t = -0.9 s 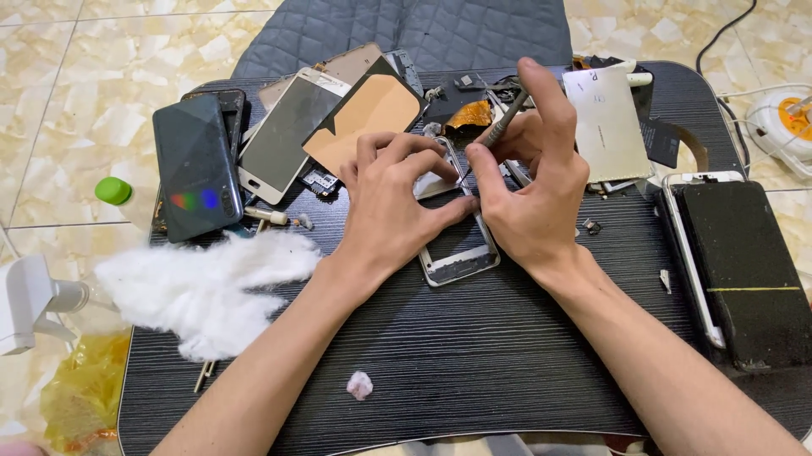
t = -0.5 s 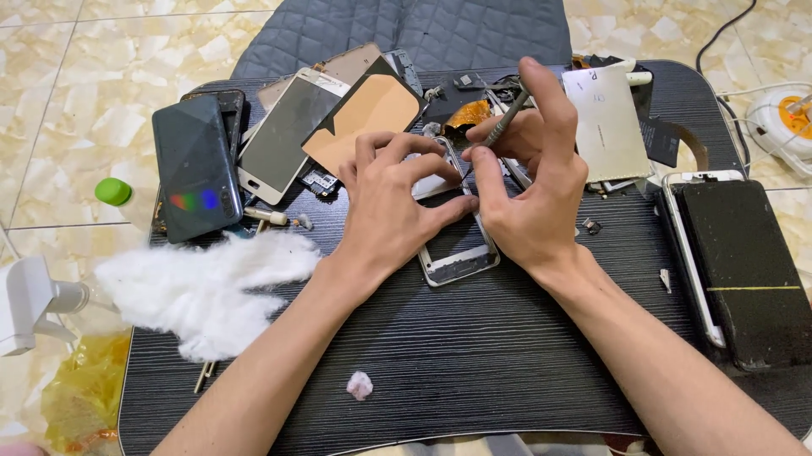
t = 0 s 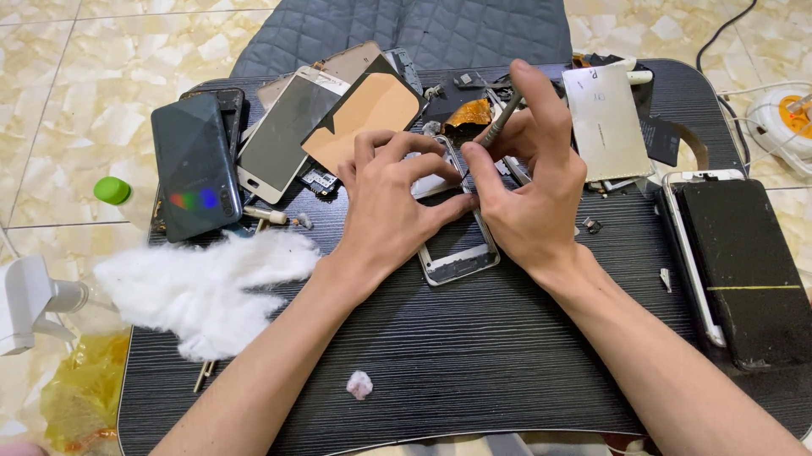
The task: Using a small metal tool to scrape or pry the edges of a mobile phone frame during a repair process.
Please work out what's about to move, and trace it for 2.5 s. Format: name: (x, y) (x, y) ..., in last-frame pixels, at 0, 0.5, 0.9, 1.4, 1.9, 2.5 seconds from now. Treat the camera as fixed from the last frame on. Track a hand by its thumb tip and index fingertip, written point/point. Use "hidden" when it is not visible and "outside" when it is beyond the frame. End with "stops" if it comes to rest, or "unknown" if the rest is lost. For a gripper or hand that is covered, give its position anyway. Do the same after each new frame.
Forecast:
small metal screwdriver: (492, 132) (496, 134) (506, 131) (512, 127) stops
left hand: (476, 198)/(459, 187) (479, 198)/(459, 186) (468, 186)/(454, 179) (460, 181)/(453, 179) (460, 181)/(453, 178) (462, 188)/(456, 175)
right hand: (470, 142)/(518, 73) (479, 145)/(526, 70) (488, 141)/(554, 65) stops

